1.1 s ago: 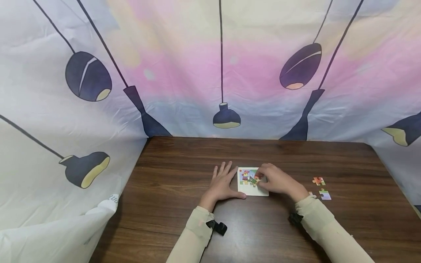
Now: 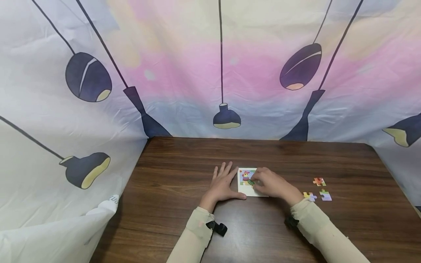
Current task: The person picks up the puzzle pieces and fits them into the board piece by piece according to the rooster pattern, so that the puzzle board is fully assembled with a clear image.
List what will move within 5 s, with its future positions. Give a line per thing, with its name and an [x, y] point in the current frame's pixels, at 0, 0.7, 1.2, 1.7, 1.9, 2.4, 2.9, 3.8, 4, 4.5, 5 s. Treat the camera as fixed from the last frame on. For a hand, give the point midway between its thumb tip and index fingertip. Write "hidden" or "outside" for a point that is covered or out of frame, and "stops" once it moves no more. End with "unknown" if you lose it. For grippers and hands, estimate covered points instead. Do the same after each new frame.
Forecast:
red-orange puzzle piece: [319, 182] [319, 182] [319, 181] [317, 181] [318, 180] [317, 180] [308, 176] [276, 175] [268, 179] [261, 181] [261, 181]
right hand: [247, 185] [305, 174] [318, 183] [317, 183] [317, 183] [316, 182] [308, 178] [275, 177] [266, 181] [259, 183] [258, 182]

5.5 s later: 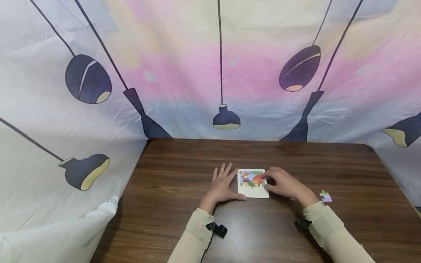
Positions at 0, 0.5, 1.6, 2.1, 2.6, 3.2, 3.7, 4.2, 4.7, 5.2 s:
lavender and pink corner puzzle piece: [294, 196] [294, 196] [294, 196] [294, 195] [294, 196] [293, 194] [284, 189] [264, 187] [248, 189] [244, 190]
right hand: [258, 183] [256, 185] [289, 187] [293, 197] [293, 200] [293, 196] [284, 192] [264, 188] [248, 190] [244, 191]

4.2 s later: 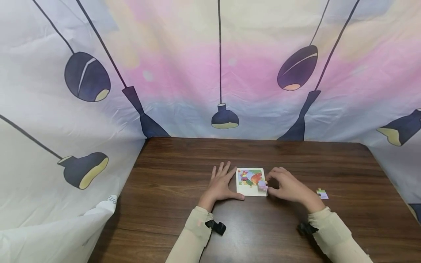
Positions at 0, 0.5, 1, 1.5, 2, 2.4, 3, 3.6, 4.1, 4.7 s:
lavender and pink corner puzzle piece: [262, 186] [247, 187] [243, 188] stops
right hand: [262, 187] [246, 188] [242, 190] [240, 188] [240, 189] [250, 183] [286, 176] [304, 187] [306, 195] [304, 197]

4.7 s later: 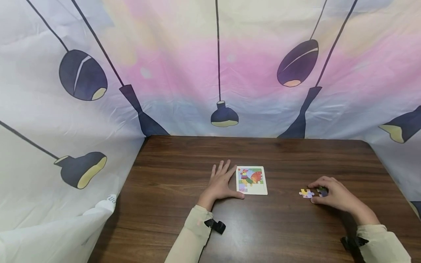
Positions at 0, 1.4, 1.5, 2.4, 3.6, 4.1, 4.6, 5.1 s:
yellow and lavender puzzle piece: [307, 193] [291, 185] [288, 184] [264, 185] [251, 187] stops
right hand: [305, 196] [290, 187] [286, 186] [262, 188] [249, 189] [248, 190] [302, 181] [322, 192]

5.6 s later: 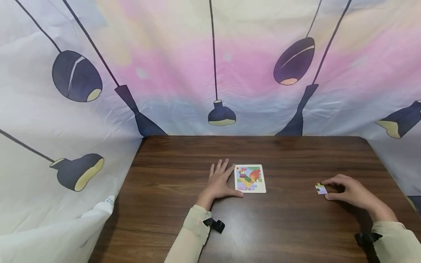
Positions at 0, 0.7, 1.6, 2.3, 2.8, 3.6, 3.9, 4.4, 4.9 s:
lavender and green corner puzzle piece: [321, 188] [318, 187] [275, 184] [260, 186] stops
right hand: [320, 191] [318, 190] [274, 186] [258, 187] [256, 187] [255, 186] [254, 185] [253, 185] [257, 178]

